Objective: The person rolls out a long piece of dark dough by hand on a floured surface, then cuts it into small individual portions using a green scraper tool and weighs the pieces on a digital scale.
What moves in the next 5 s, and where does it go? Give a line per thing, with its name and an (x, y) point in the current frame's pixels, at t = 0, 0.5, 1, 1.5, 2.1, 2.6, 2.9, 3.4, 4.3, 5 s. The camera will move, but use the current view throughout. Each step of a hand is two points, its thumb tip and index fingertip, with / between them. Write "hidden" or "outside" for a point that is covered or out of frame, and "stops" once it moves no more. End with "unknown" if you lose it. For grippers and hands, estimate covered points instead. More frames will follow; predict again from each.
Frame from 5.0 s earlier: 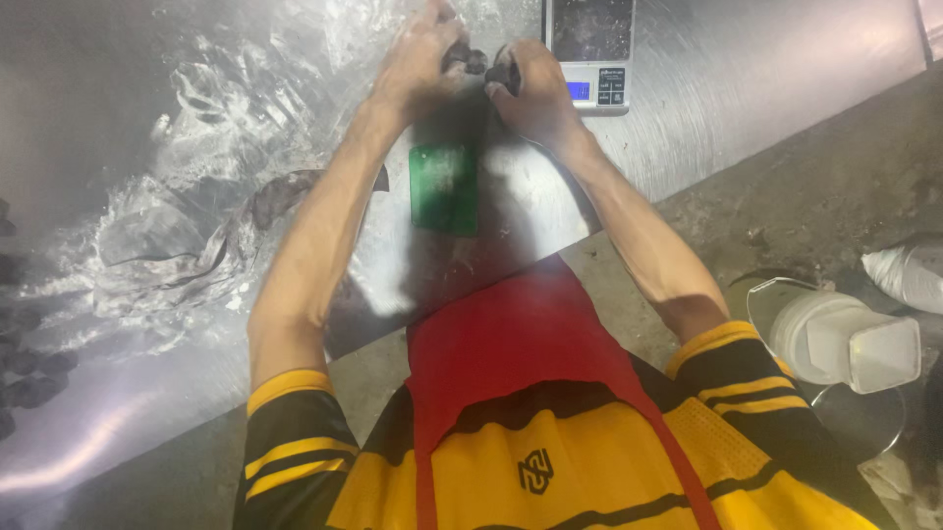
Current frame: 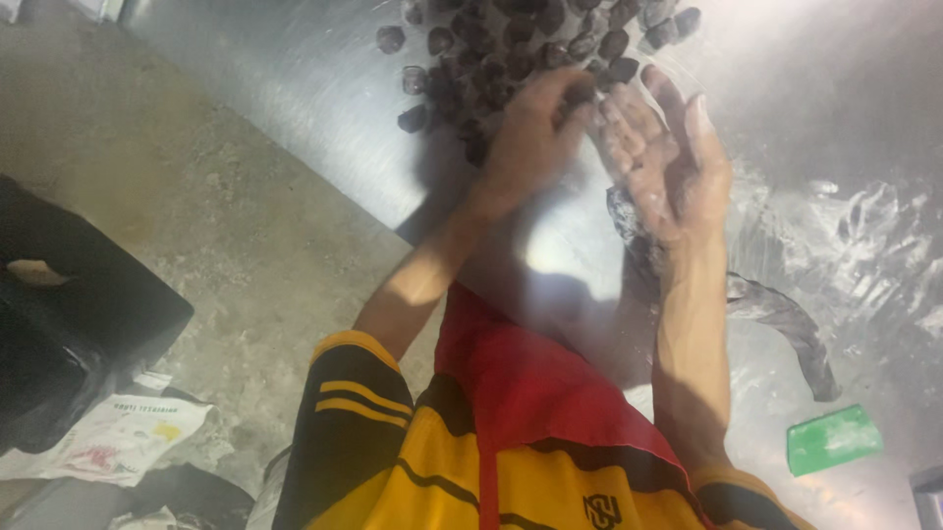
green plastic scraper: (834, 440) (834, 440) (834, 440) (834, 440) (834, 440) (771, 310) (747, 315) (695, 303) hidden hidden
long dark dough rope: (734, 294) (734, 294) (734, 294) (734, 294) (734, 294) (734, 294) (694, 174) (680, 166) (680, 145) (678, 156)
right hand: (705, 100)/(647, 78) (775, 210)/(741, 200) (797, 229)/(777, 221) (831, 312)/(812, 298) (853, 324)/(847, 311) (784, 342)/(790, 335) (658, 252)/(734, 217) (726, 206)/(752, 182) (671, 216)/(709, 189) (657, 205)/(661, 185)

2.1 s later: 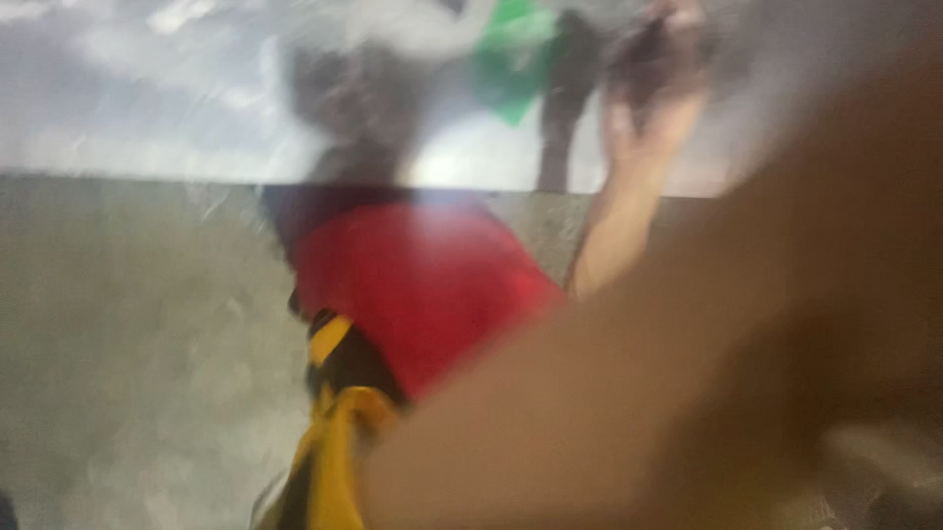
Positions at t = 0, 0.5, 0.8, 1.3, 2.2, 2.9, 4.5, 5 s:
green plastic scraper: (516, 56) (575, 91) (587, 107) (533, 131) hidden hidden hidden hidden
long dark dough rope: (408, 115) (408, 115) (318, 0) (290, 1) outside outside outside outside
left hand: (703, 82)/(708, 40) (561, 151)/(560, 82) (404, 74)/outside (414, 75)/(375, 7) outside (341, 20)/(276, 15) (438, 66)/outside (494, 18)/outside
right hand: (686, 43)/(674, 32) (649, 106)/(653, 94) (462, 102)/(498, 6) outside (450, 52)/outside (426, 49)/(427, 21) (488, 87)/(521, 24) (514, 26)/outside

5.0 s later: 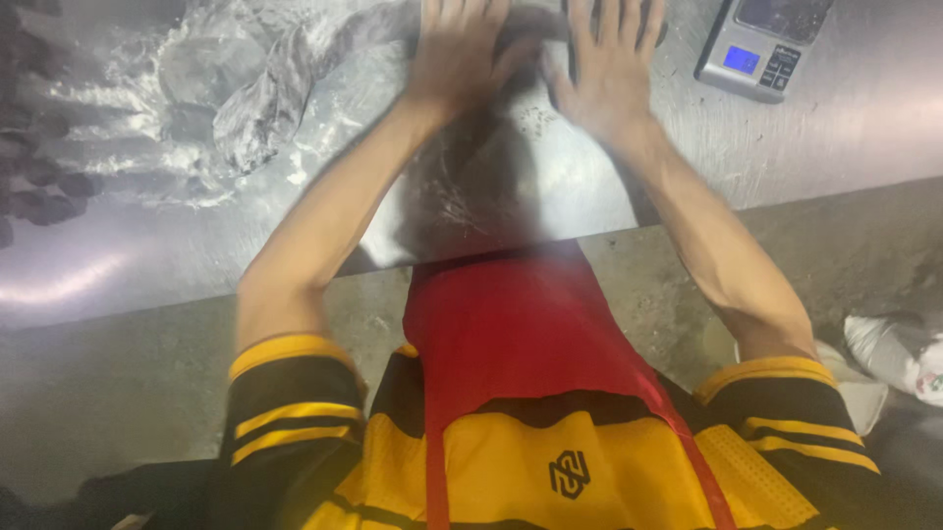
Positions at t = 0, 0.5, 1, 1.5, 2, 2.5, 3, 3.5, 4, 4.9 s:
long dark dough rope: (361, 26) (304, 30) (378, 14) (443, 118) (428, 48) (455, 55) (409, 132) (335, 121) (370, 89) (334, 86)
left hand: (524, 43)/outside (514, 28)/(513, 22) (346, 115)/(240, 35) (332, 99)/(320, 56) (353, 37)/outside (362, 27)/outside (368, 183)/(322, 139) (279, 238)/(224, 199) (211, 170)/(128, 135) (445, 94)/(414, 26)
right hand: (541, 49)/outside (554, 35)/outside (409, 80)/outside (466, 140)/(471, 68) (388, 33)/outside (406, 42)/outside (392, 208)/(374, 134) (331, 205)/(301, 135) (230, 140)/(216, 77) (452, 138)/(478, 68)

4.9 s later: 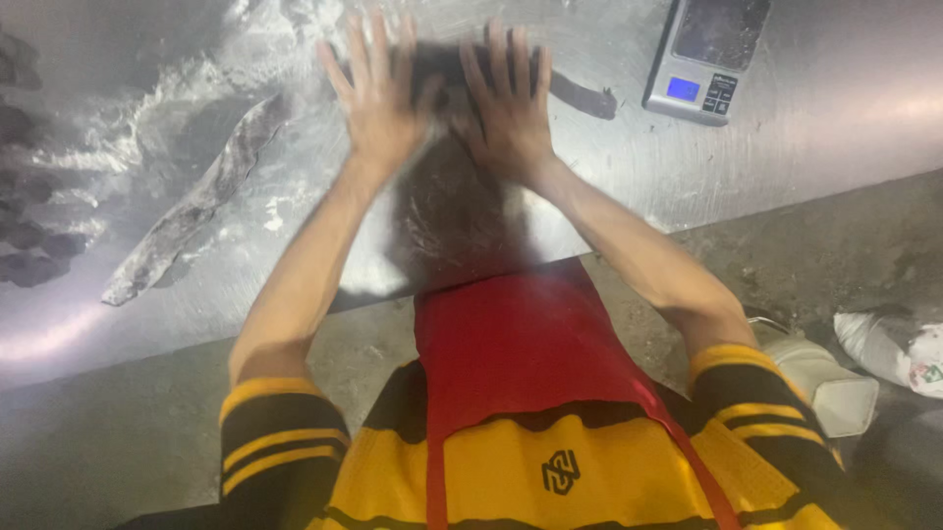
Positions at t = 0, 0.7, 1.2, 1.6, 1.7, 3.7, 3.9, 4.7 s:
green plastic scraper: hidden hidden hidden hidden hidden (443, 124) (443, 129) (475, 116)
long dark dough rope: (332, 74) (329, 66) (393, 73) (343, 80) (359, 75) (250, 79) stops
left hand: (440, 75)/(404, 9) (463, 83)/(433, 15) unknown
right hand: (451, 118)/(470, 44) (479, 98)/(502, 22) (622, 142)/(646, 82) (567, 143)/(579, 101) (552, 140)/(564, 98) unknown

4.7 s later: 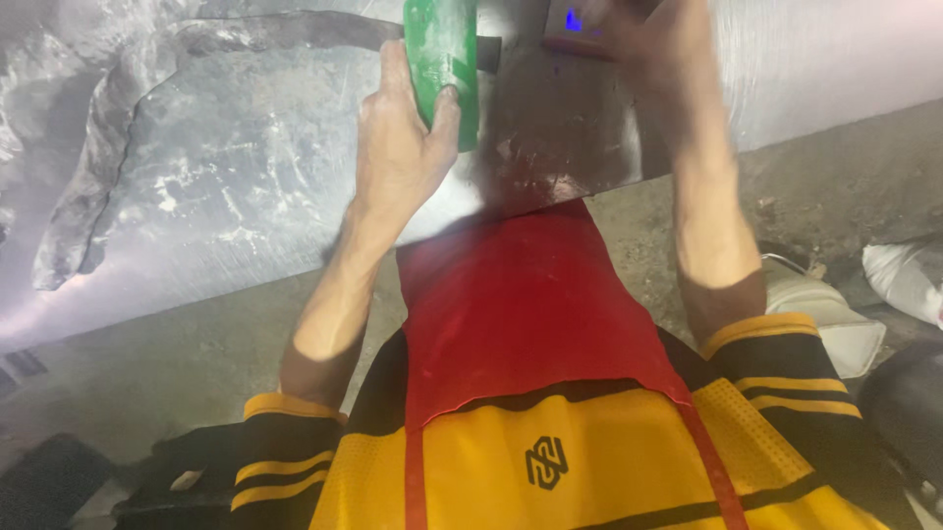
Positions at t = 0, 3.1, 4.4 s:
green plastic scraper: (442, 66) (450, 41) (460, 34)
left hand: (445, 91)/(418, 48) (446, 73)/(426, 39) (464, 79)/(448, 38)
right hand: (593, 16)/outside outside (517, 89)/(524, 44)

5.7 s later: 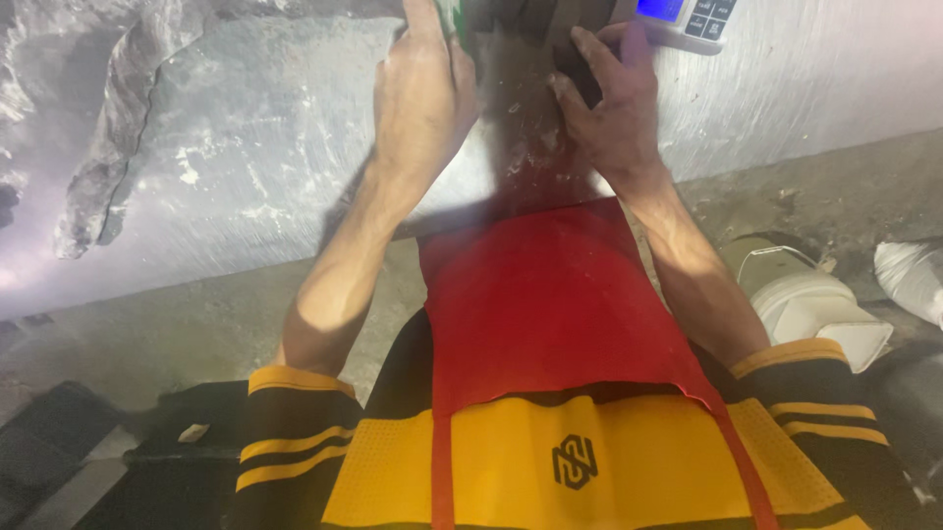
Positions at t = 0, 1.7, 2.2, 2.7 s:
green plastic scraper: (451, 18) (411, 74) (458, 62) outside
left hand: (450, 46)/outside (416, 95)/(394, 61) (450, 88)/(432, 46) (480, 0)/outside

